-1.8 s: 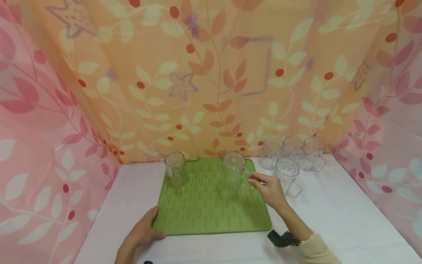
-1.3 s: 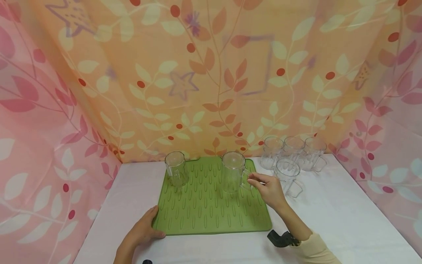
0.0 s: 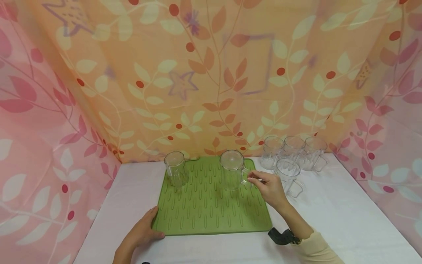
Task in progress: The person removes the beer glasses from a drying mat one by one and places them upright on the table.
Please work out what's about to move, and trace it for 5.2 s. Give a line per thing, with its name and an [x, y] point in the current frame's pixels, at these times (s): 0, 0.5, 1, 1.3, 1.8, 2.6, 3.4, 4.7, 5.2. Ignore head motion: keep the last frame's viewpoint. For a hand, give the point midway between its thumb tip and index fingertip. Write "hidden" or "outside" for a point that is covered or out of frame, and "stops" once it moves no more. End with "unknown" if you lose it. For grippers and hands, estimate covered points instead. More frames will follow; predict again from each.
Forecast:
clear glass beer mug: [231, 170] [230, 169] [227, 171] [224, 173] [222, 179] [218, 185] [215, 192] stops
left hand: [159, 223] [159, 223] [164, 207] [174, 199] [184, 186] [202, 179] [210, 189] [206, 192] [207, 192]
right hand: [247, 179] [247, 180] [246, 183] [242, 185] [241, 190] [234, 198] [232, 204] [227, 205] [230, 196]

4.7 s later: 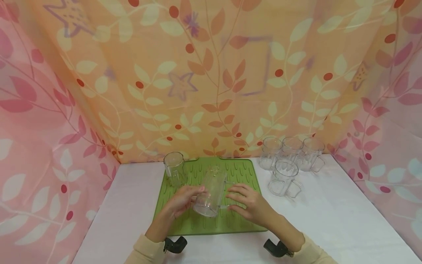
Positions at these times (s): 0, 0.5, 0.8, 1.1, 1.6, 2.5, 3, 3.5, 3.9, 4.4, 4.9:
clear glass beer mug: [212, 192] [211, 191] [211, 191] [212, 192] [212, 193] [215, 193] [216, 193] [217, 193] [218, 193] [219, 192] [227, 188]
right hand: [226, 205] [228, 196] [231, 192] [234, 189] [236, 184] [237, 186] [237, 188] [236, 188] [237, 188] [239, 187] [249, 183]

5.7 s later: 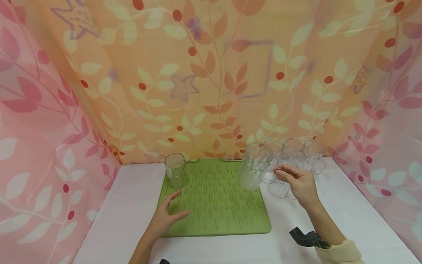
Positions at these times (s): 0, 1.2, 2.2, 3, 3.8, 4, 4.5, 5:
clear glass beer mug: [255, 166] [303, 154] [323, 166] [310, 179] [306, 179] stops
left hand: [183, 201] [163, 216] [162, 220] [160, 224] stops
right hand: [278, 171] [330, 162] [346, 174] [331, 187] [325, 189] [324, 188] [328, 186] [332, 177]

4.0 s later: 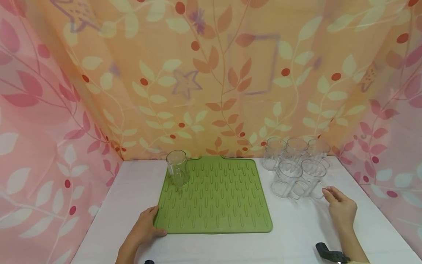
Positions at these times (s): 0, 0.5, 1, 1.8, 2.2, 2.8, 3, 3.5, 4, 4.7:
right hand: [328, 189] [333, 186] [337, 178] [287, 167] [256, 165] [214, 175] [200, 179] [181, 181] stops

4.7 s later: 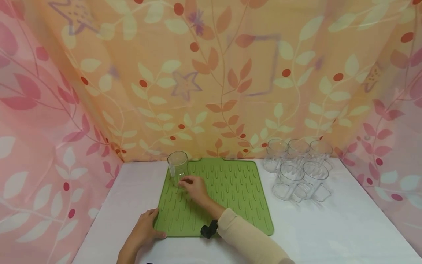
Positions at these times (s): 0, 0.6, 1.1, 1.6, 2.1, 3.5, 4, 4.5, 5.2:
clear glass beer mug: [179, 169] [182, 168] [184, 169] [188, 172] [196, 175] [229, 185] [228, 184] [226, 181] [226, 176]
right hand: [177, 183] [185, 177] [194, 173] [200, 173] [210, 175] [247, 187] [247, 188] [244, 188] [247, 185]

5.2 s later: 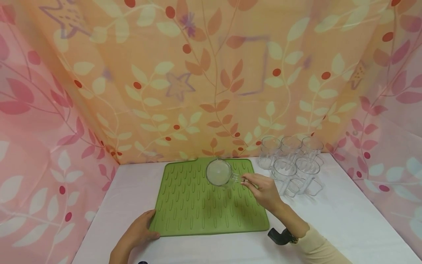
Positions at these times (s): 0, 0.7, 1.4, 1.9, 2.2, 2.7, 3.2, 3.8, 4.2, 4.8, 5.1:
clear glass beer mug: [221, 174] [219, 179] [215, 184] [215, 187] [214, 189] [213, 194] [213, 193] [211, 191] stops
left hand: [156, 225] [160, 209] [189, 189] [196, 184] [201, 186] [208, 191] [208, 190] [205, 188] [204, 191] stops
right hand: [241, 182] [240, 185] [235, 191] [233, 193] [232, 195] [231, 198] [229, 198] [228, 203] [226, 202] [230, 191] [232, 188]

